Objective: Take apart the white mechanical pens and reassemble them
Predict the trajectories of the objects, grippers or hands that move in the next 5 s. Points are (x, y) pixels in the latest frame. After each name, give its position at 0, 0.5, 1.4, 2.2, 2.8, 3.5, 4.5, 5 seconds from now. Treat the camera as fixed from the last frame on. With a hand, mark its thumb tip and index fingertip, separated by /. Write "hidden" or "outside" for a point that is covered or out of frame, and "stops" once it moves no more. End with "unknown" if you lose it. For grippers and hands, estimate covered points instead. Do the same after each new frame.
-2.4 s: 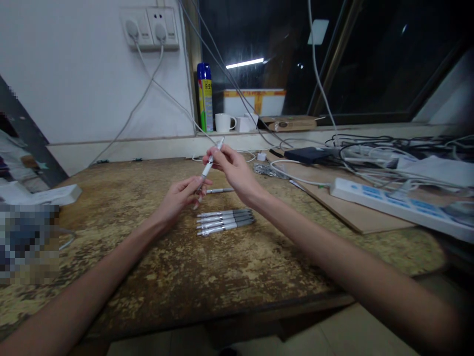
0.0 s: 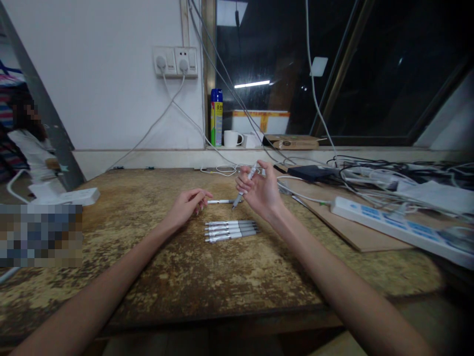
white pen with grey grip: (245, 186) (218, 195) (229, 219) stops
white pen with grey grip: (221, 202) (221, 202) (221, 202) (221, 202) (221, 202) (226, 197) (231, 198) (225, 195)
left hand: (208, 193)/(213, 197) (216, 197)/(218, 186) (218, 220)/(220, 222) (217, 219)/(219, 221) (217, 214)/(220, 216) (219, 202)/(224, 194) (230, 203)/(230, 201) (219, 197)/(220, 200)
right hand: (257, 159)/(249, 172) (218, 198)/(219, 197) (241, 217)/(241, 222) (240, 218)/(240, 221) (242, 201)/(241, 208) (235, 199)/(236, 200) (238, 199)/(238, 203) (232, 202)/(233, 203)

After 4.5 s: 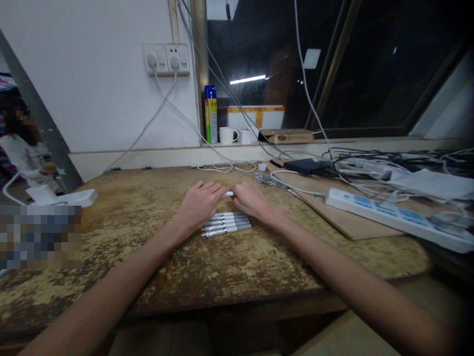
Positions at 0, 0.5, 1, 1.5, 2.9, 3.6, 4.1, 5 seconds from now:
white pen with grey grip: (227, 194) (221, 191) (220, 195) (221, 196) (220, 189) (208, 189) (207, 191) (199, 190)
left hand: (226, 198)/(226, 197) (215, 193)/(216, 196) (217, 198)/(221, 198) (218, 198)/(221, 198) (214, 194)/(223, 190) (208, 191)/(215, 191) (208, 192)/(216, 191) (202, 191)/(208, 187)
right hand: (235, 195)/(235, 198) (228, 197)/(230, 199) (227, 197)/(226, 199) (225, 199)/(223, 198) (231, 191)/(228, 186) (238, 185)/(236, 183) (235, 188)/(233, 192) (239, 179)/(239, 182)

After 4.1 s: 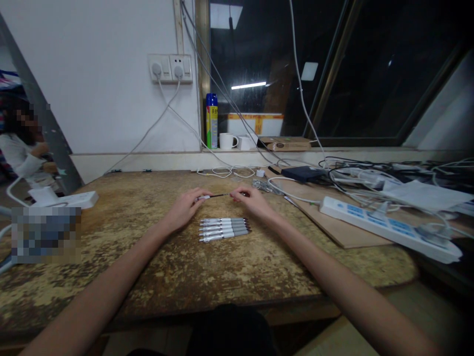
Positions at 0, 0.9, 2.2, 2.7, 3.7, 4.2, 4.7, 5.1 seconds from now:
right hand: (233, 194)/(231, 198) (237, 186)/(237, 188) (236, 188)/(236, 184) (236, 188)/(235, 184) (245, 181)/(249, 193) stops

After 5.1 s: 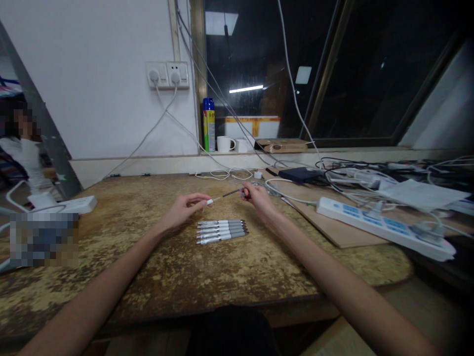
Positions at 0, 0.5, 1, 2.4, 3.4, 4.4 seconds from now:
right hand: (243, 182)/(247, 195) (227, 194)/(227, 200) (224, 199)/(222, 203) (232, 195)/(228, 192) (220, 203)/(220, 200) (222, 200)/(219, 201)

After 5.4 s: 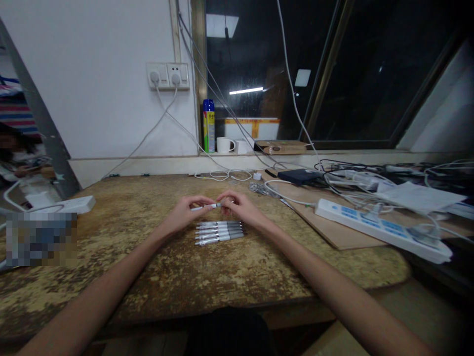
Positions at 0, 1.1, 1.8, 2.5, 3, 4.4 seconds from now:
white pen with grey grip: (213, 206) (212, 206) (208, 202) (239, 195) (243, 194) (246, 190)
left hand: (214, 208)/(217, 206) (214, 209)/(216, 206) (211, 198)/(213, 197) (204, 196)/(211, 201) (206, 198)/(212, 205) (206, 200)/(211, 207)
right hand: (221, 203)/(217, 202) (220, 202)/(216, 202) (219, 200)/(214, 197) (246, 174)/(244, 176) (256, 172)/(254, 180) (261, 169)/(253, 174)

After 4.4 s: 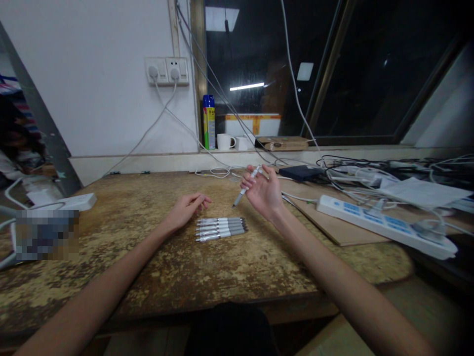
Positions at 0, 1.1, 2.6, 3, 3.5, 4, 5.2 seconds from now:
white pen with grey grip: (219, 220) (219, 220) (219, 220) (219, 220) (219, 220) (219, 222) (215, 200)
white pen with grey grip: (247, 186) (219, 198) (218, 217) (218, 217) (218, 217) (218, 218) (215, 198)
white pen with grey grip: (220, 223) (220, 223) (220, 223) (220, 223) (220, 223) (219, 225) (216, 203)
white pen with grey grip: (221, 227) (221, 227) (221, 227) (221, 227) (221, 227) (220, 229) (216, 206)
white pen with grey grip: (221, 231) (221, 231) (221, 231) (221, 231) (221, 231) (220, 232) (216, 208)
white pen with grey grip: (222, 236) (222, 236) (222, 236) (222, 236) (222, 236) (221, 236) (216, 210)
left hand: (206, 197)/(212, 204) (206, 194)/(205, 199) (197, 201)/(190, 212) (185, 194)/(193, 211) (190, 208)/(196, 204) (199, 206)/(200, 200) (198, 189)/(204, 187)
right hand: (262, 164)/(253, 169) (231, 194)/(232, 204) (235, 200)/(243, 211) (241, 195)/(239, 213) (237, 207)/(231, 207) (234, 209)/(227, 203) (227, 190)/(220, 186)

